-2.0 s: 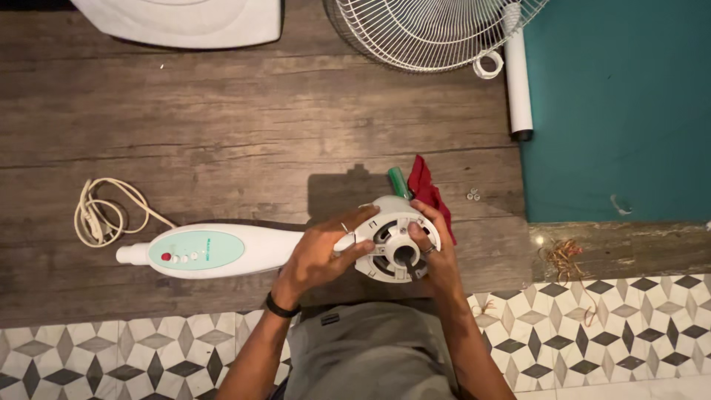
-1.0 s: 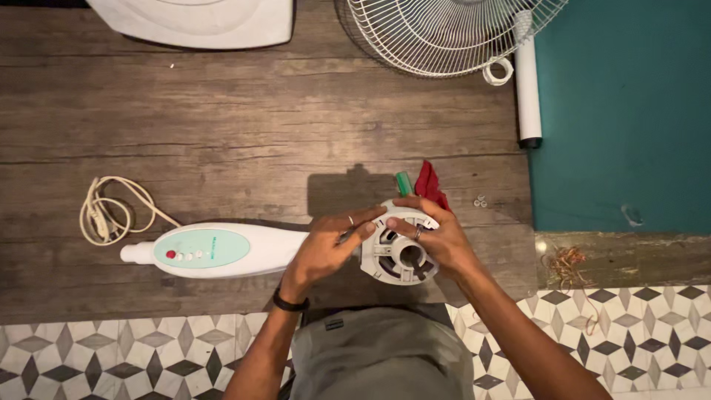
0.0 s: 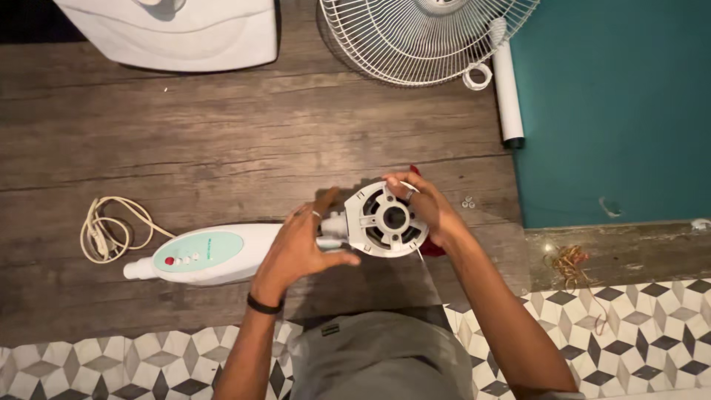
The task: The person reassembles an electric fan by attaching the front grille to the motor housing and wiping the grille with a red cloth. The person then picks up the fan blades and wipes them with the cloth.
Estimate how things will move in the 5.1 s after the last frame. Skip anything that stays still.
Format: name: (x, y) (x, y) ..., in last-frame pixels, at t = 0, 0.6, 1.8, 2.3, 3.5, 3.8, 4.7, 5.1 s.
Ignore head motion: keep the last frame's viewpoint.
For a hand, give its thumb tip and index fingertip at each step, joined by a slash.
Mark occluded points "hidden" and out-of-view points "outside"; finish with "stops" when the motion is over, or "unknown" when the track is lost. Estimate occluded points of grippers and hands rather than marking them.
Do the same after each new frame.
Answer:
white fan motor housing with control column: (270, 242) (260, 239) (252, 232) (252, 229) (250, 234) stops
left hand: (353, 258)/(337, 190) (326, 241)/(324, 204) (319, 233)/(316, 198) (320, 234)/(318, 196) (321, 242)/(317, 214) (323, 243)/(317, 217) stops
right hand: (390, 179)/(383, 180) (433, 182)/(400, 171) (391, 195)/(402, 184) (378, 197)/(400, 182) (370, 212)/(395, 194) stops

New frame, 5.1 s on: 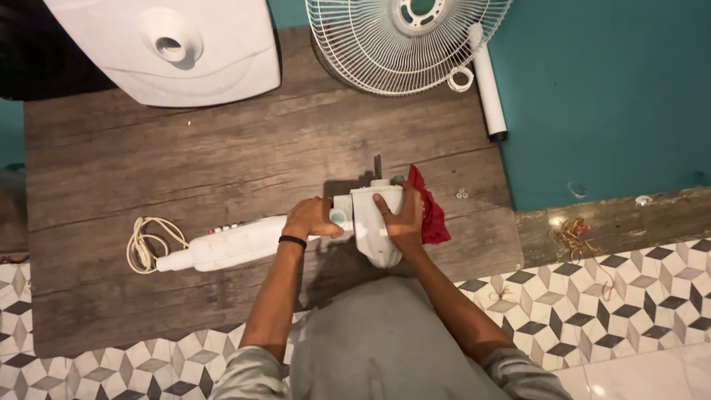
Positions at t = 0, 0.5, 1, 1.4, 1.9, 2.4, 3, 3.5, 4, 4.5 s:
white fan motor housing with control column: (274, 233) (303, 229) (317, 221) (327, 213) (325, 212) (316, 215) (303, 232) (301, 229) (301, 240) (305, 228)
white wire fan grille: (413, 17) (413, 17) (413, 17) (413, 17) (423, 4) (429, 63) (382, 122) (387, 174) (379, 175) (385, 184)
left hand: (334, 235)/(329, 214) (345, 216)/(329, 208) (347, 92)/(328, 83) outside outside (340, 90)/(316, 78) (287, 154)/(265, 148) (291, 189)/(280, 187) (272, 185)/(278, 212) (287, 215)/(285, 238)
right hand: (376, 198)/(400, 180) (376, 196)/(403, 178) (369, 200)/(403, 184) (371, 198)/(403, 179) (371, 197)/(404, 178) (367, 203)/(406, 177) (369, 224)/(405, 185) (368, 218)/(387, 194) (375, 224)/(396, 201) (385, 234)/(405, 210)

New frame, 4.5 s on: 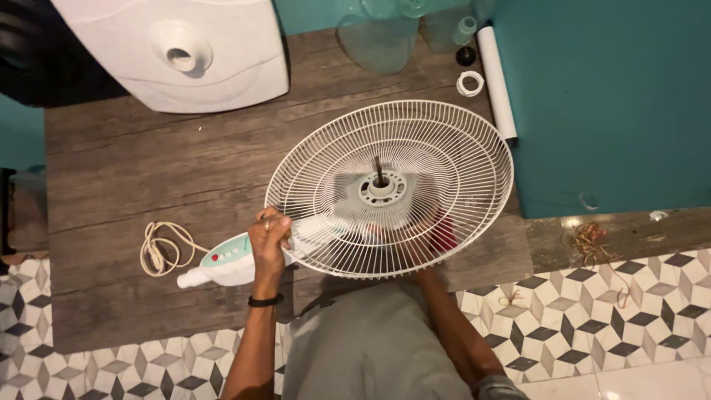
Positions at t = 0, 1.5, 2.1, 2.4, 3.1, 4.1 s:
white fan motor housing with control column: (304, 234) (288, 238) (297, 234) stops
left hand: (286, 222)/(285, 243) (388, 188)/(385, 189) (387, 188)/(385, 185) (390, 192)/(385, 183) (385, 189)/(377, 188) (386, 193)/(376, 190)
right hand: (386, 240)/(405, 215) (405, 222)/(422, 205) (526, 190)/(517, 177) (499, 188)/(507, 172) (507, 137)/(496, 126) (522, 179)/(516, 165)

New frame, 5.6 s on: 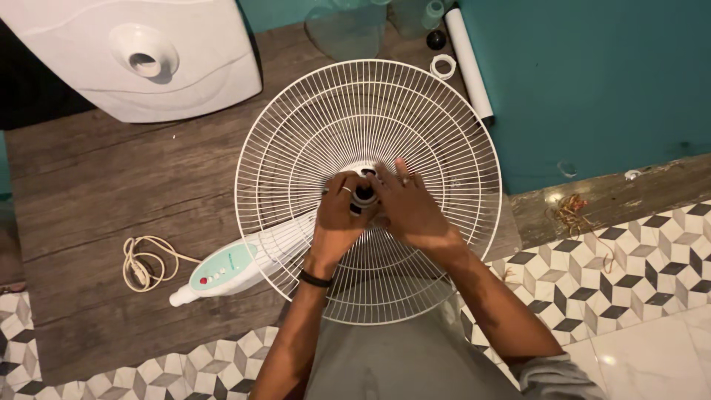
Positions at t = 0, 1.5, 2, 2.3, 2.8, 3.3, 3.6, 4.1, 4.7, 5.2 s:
white plastic locking ring: (443, 67) (446, 80) (420, 95) (374, 170) (370, 197) stops
left hand: (379, 204)/(364, 183) (376, 202)/(365, 174) (377, 206)/(362, 170) (375, 219)/(365, 172) (380, 232)/(360, 166) (374, 218)/(359, 181) (370, 215)/(356, 179) (374, 221)/(353, 180) (372, 221)/(351, 174) (360, 221)/(350, 171)
right hand: (377, 220)/(366, 173) (441, 91)/(446, 77) (421, 136)/(424, 86) (381, 199)/(369, 148) (374, 224)/(361, 177) (375, 225)/(361, 179) (373, 224)/(361, 183) (378, 226)/(364, 178) (383, 235)/(377, 172) (386, 244)/(383, 180)

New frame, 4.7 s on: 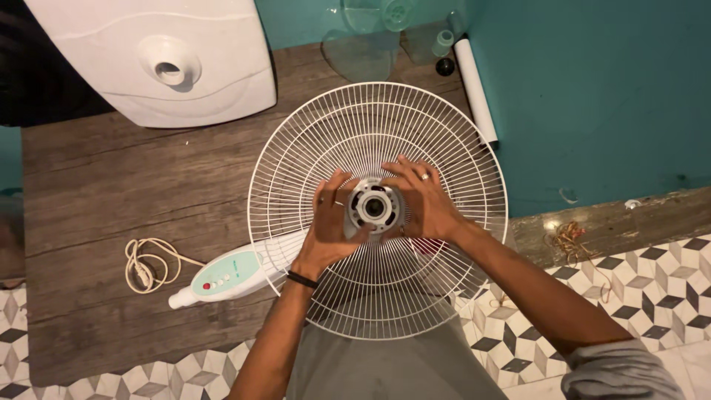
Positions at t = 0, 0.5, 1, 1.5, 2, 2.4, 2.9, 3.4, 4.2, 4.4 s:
right hand: (384, 244)/(381, 183) (387, 252)/(386, 191) (387, 252)/(384, 193) (385, 250)/(381, 189) (384, 252)/(385, 182) (386, 249)/(384, 190) (385, 249)/(389, 191) (384, 249)/(389, 194) (385, 246)/(392, 196) (385, 246)/(385, 191)

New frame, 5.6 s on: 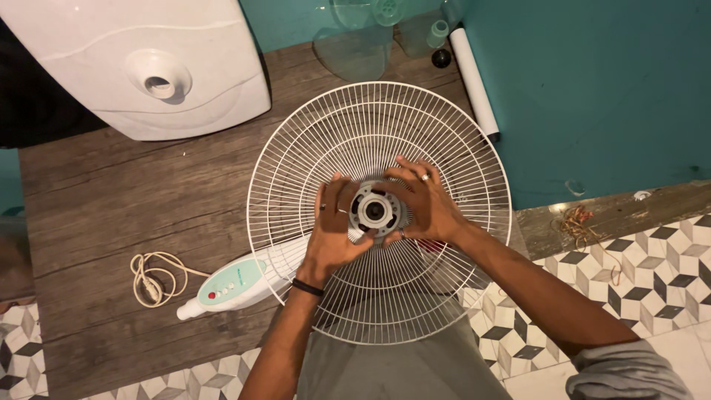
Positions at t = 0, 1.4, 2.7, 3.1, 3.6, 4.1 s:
right hand: (391, 246)/(381, 192) (390, 241)/(384, 190) (392, 233)/(390, 202) (381, 237)/(377, 189) stops

